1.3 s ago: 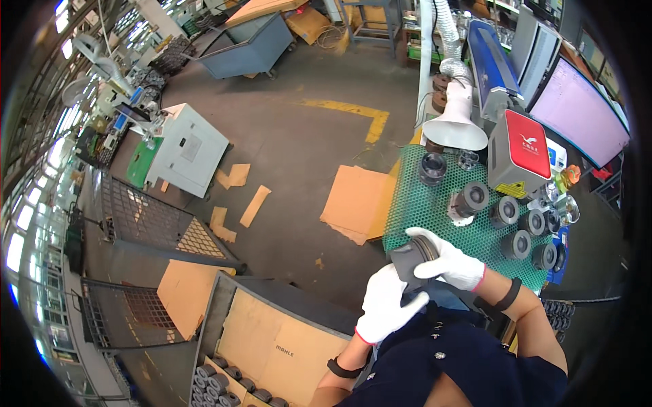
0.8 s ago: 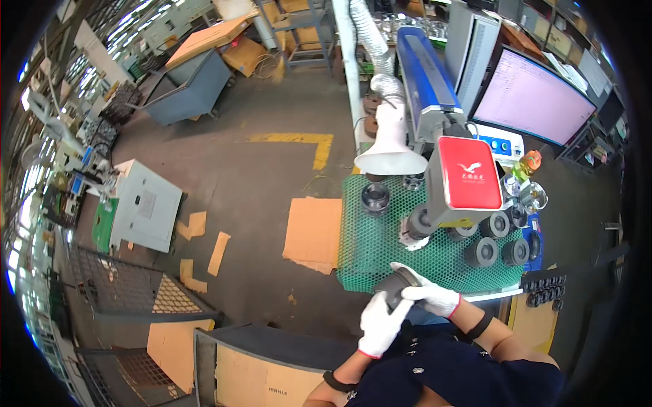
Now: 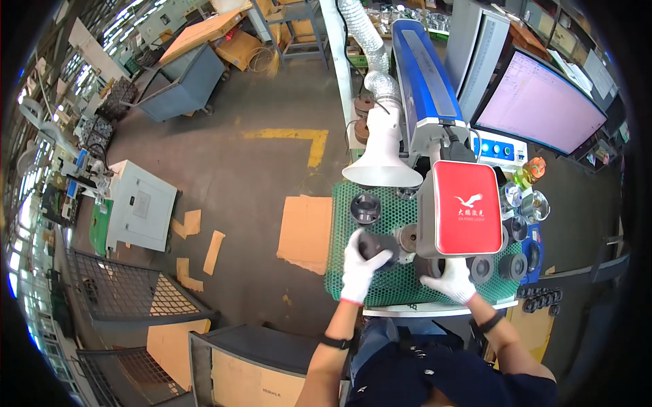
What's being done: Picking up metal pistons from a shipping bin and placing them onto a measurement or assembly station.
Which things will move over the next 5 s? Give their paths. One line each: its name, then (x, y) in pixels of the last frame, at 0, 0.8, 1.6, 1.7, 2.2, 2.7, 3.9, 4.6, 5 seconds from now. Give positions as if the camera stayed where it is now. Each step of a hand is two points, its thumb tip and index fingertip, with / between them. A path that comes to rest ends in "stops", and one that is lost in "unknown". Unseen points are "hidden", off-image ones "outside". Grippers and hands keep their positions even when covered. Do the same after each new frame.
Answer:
dark grey metal piston: (431, 267) (407, 237) (417, 234) (417, 234) (417, 234) (417, 234) (417, 234) (410, 238) (400, 233)
dark grey metal piston: (378, 248) (332, 342) (325, 343) (330, 342) (365, 347) (358, 250) stops
dark grey metal piston: (479, 269) (479, 269) (479, 269) (479, 269) (479, 269) (479, 269) (406, 311) (440, 310) (438, 277)
left hand: (390, 254)/(363, 230) (338, 343)/(320, 324) (353, 342)/(316, 314) (356, 341)/(320, 315) (362, 336)/(361, 321) (332, 337)/(330, 326) (401, 335)/(388, 319) (426, 274)/(413, 251) (418, 245)/(391, 210)
right hand: (425, 277)/(435, 248) (405, 243)/(406, 216) (418, 291)/(420, 273) (413, 300)/(413, 285) (374, 345)/(368, 339) (356, 266)/(363, 258) (407, 298)/(401, 287) (447, 299)/(433, 297) (432, 287)/(447, 256)

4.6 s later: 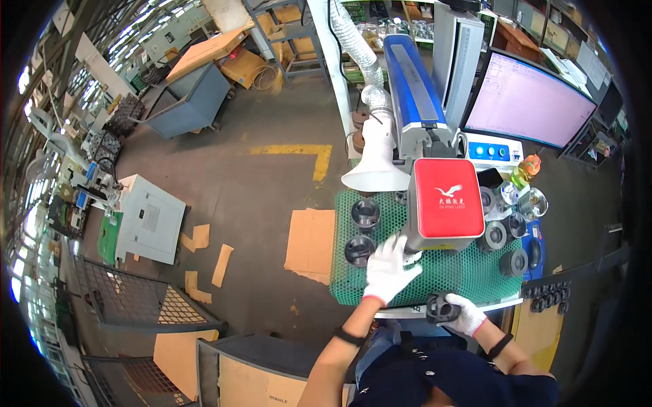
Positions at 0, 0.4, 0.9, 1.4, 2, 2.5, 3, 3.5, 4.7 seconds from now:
dark grey metal piston: (407, 240) (398, 236) (335, 334) (337, 341) (347, 332) (366, 327) (383, 322) (367, 278) (419, 342)
dark grey metal piston: (360, 250) (360, 250) (360, 250) (360, 250) (360, 250) (360, 250) (360, 250) (360, 250) (443, 309)
dark grey metal piston: (441, 308) (436, 276) (408, 237) (405, 239) (409, 238) stops
left hand: (424, 273)/(411, 252) (415, 245)/(388, 214) (341, 333)/(318, 318) (345, 342)/(318, 327) (363, 340)/(329, 315) (380, 334)/(345, 311) (366, 315)/(382, 313) (359, 286)/(376, 284) (373, 224)/(366, 221)
right hand: (447, 296)/(434, 297) (432, 286)/(444, 255) (407, 262)/(410, 229) (401, 240)/(403, 218) (408, 244)/(417, 216) (409, 325)/(403, 315) (386, 327)/(380, 318) (373, 297)/(373, 290) (426, 331)/(433, 319)

